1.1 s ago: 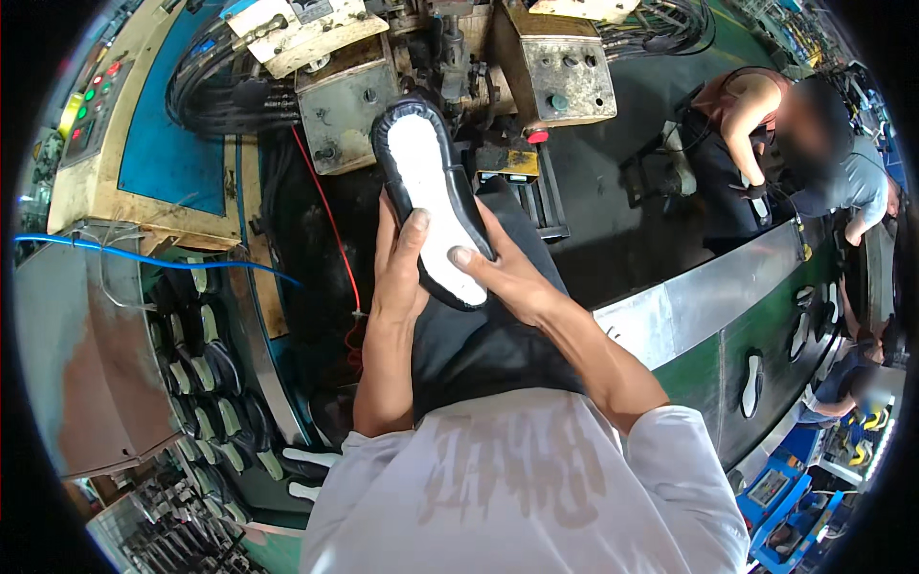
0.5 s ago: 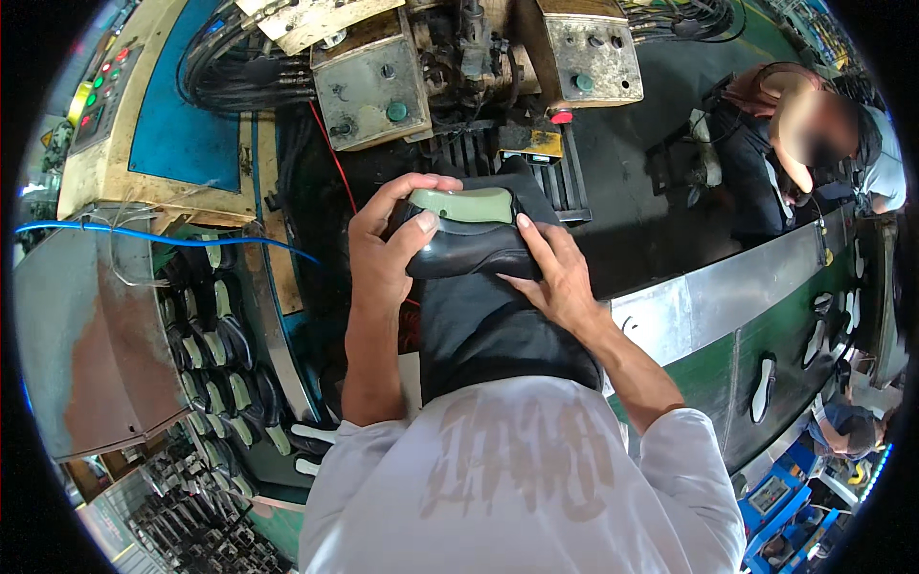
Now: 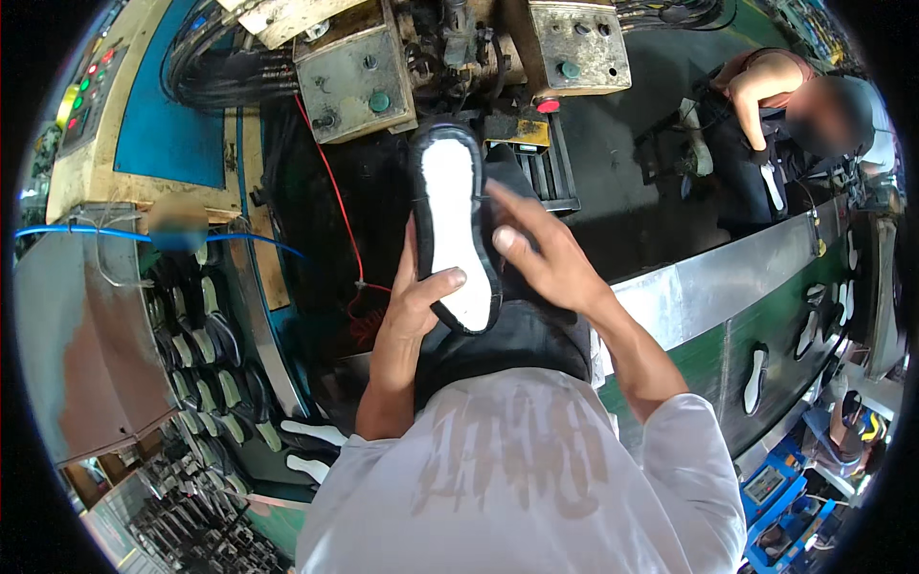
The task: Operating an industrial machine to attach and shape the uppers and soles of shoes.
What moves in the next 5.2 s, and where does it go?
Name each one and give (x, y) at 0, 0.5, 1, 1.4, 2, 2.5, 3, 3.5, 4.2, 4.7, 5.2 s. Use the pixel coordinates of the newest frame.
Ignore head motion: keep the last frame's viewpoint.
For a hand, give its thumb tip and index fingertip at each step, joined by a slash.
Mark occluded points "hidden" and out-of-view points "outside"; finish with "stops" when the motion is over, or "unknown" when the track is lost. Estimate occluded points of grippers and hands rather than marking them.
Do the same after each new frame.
black shoe with white insole on a green last: (455, 230) (380, 293) (365, 548) (438, 547) hidden hidden hidden hidden (452, 548) (452, 548) hidden
black shoe with white insole on a green last: hidden hidden hidden outside outside outside outside (256, 370) (399, 533) (407, 528) hidden
left hand: (459, 277)/(443, 203) (389, 332)/(350, 283) (365, 541)/(355, 553) (428, 552)/(424, 561) (306, 523)/(297, 522) (393, 2)/(400, 13) (410, 51)/outside (299, 380)/(238, 381) (392, 537)/(394, 541) (409, 536)/(404, 536) (296, 458)/(279, 449)
right hand: (493, 241)/(496, 192) (410, 257)/(393, 217) (466, 179)/(460, 163) (479, 175)/(473, 160) (468, 200)/(465, 182) (485, 194)/(488, 180) (488, 190)/(489, 177) (480, 176)/(482, 175) (459, 167)/(461, 159) (469, 162)/(471, 155) (487, 168)/(486, 160)

